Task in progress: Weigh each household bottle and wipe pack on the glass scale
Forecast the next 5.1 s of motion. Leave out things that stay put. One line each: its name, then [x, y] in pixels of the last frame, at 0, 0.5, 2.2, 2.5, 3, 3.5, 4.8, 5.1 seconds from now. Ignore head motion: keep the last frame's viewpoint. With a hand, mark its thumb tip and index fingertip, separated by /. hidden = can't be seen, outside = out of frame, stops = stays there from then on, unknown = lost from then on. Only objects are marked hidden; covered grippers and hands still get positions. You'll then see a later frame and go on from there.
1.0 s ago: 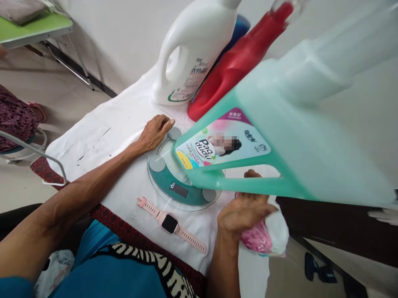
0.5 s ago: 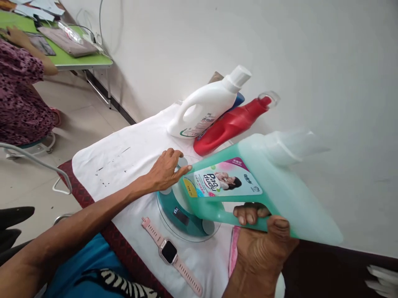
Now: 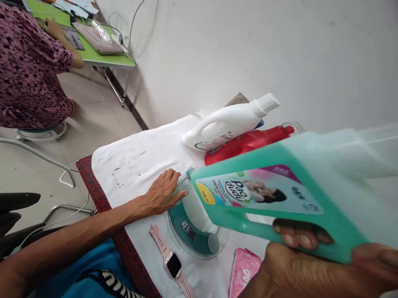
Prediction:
green translucent detergent bottle: [244, 160] [221, 124] [214, 128] stops
pink wet wipes pack: [246, 272] [246, 272] [263, 279] [212, 211] [210, 206] [210, 206] [210, 206] [215, 209]
left hand: [187, 193]/[182, 183] [192, 208]/[182, 183] [187, 198]/[184, 179] [185, 193]/[184, 178] [181, 188]/[183, 176] [181, 185]/[183, 174] [187, 193]/[188, 179] [185, 220]/[188, 203]

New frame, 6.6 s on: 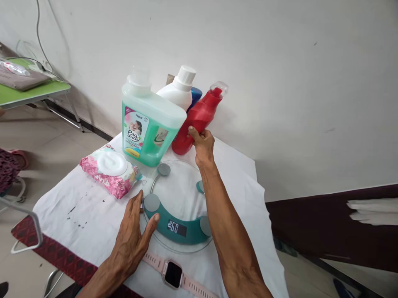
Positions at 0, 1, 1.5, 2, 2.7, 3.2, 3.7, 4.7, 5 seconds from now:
red OMO detergent bottle: [198, 120] [243, 136] [236, 180] [235, 179] [235, 175] stops
left hand: [153, 213]/[143, 191] [153, 208]/[148, 190] stops
right hand: [190, 124]/[195, 130] [287, 137]/[248, 147] [280, 198]/[255, 203] [279, 216]/[250, 217] [252, 227]/[228, 230] [244, 224]/[227, 232] [239, 220]/[224, 230] [228, 219]/[223, 232] [226, 218]/[223, 231]

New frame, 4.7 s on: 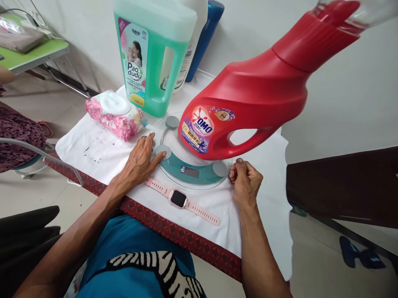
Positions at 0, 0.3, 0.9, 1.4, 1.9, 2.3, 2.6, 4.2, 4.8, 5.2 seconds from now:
red OMO detergent bottle: [255, 99] [255, 99] [255, 99] [255, 99] [242, 103] [258, 96] [320, 56] [313, 40] stops
white bottle with green label: [193, 46] [193, 46] [193, 46] [193, 46] [193, 46] [193, 46] [193, 46] hidden outside outside
right hand: [239, 157]/[232, 172] [238, 157]/[232, 171] [237, 157]/[231, 171] [237, 156]/[232, 171] [270, 122]/[254, 131] [314, 82]/[288, 124] outside/[339, 84] unknown

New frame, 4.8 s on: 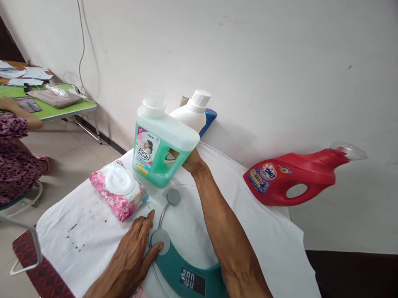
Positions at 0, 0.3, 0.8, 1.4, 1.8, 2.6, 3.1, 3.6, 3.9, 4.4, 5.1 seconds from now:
white bottle with green label: [188, 120] [191, 121] [202, 139] [244, 141] [286, 226] [266, 219] [258, 218] [258, 218] [258, 218] [267, 217] [283, 212]
left hand: [156, 240]/[155, 212] [155, 240]/[154, 212] [156, 239]/[155, 212] [156, 240]/[156, 212] [158, 243]/[156, 214] [158, 246]/[155, 218] [159, 248]/[155, 218] [160, 248]/[157, 218] [161, 248]/[157, 218] [158, 243]/[155, 216] [159, 240]/[156, 214]
right hand: [174, 136]/[169, 139] [189, 120]/[169, 130] [215, 139]/[208, 151] [270, 144]/[261, 159] [348, 269]/outside outside [281, 287]/outside [274, 279]/outside [274, 276]/[253, 296] [283, 292]/[269, 274] [318, 240]/[327, 272]

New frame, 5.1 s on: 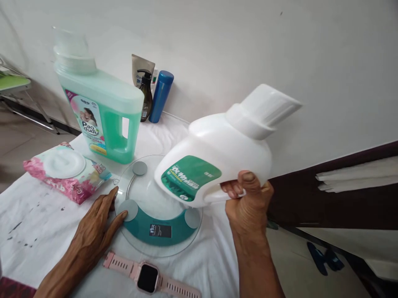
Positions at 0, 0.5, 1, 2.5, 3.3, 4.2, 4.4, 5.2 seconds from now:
green translucent detergent bottle: [103, 108] [103, 108] [103, 108] [195, 149] hidden [213, 154] [213, 154] [207, 155]
white bottle with green label: [221, 156] [250, 146] [245, 150] hidden hidden hidden hidden [261, 138]
left hand: [124, 210]/[119, 188] [123, 209]/[119, 187] [124, 211]/[120, 189] [126, 217]/[119, 193] [124, 215]/[119, 192] stops
right hand: [236, 167]/[244, 189] [260, 148]/[261, 165] [258, 148]/[271, 153] [215, 165]/[234, 182] unknown

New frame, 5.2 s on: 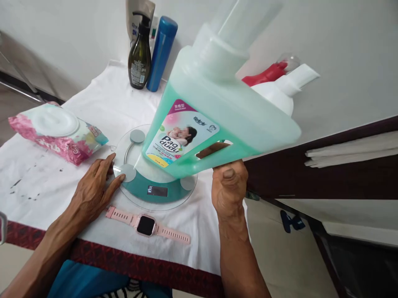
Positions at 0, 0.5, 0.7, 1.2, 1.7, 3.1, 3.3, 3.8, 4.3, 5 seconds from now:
green translucent detergent bottle: [208, 116] [206, 126] [209, 117] [217, 81] [216, 88] stops
pink wet wipes pack: [57, 132] [57, 132] [57, 132] [57, 132] [57, 132] hidden [169, 142] [172, 157] stops
right hand: [226, 164]/[211, 153] [243, 125]/[245, 149] [256, 97]/[250, 127] [234, 48]/[231, 68] [225, 71]/[234, 78] unknown

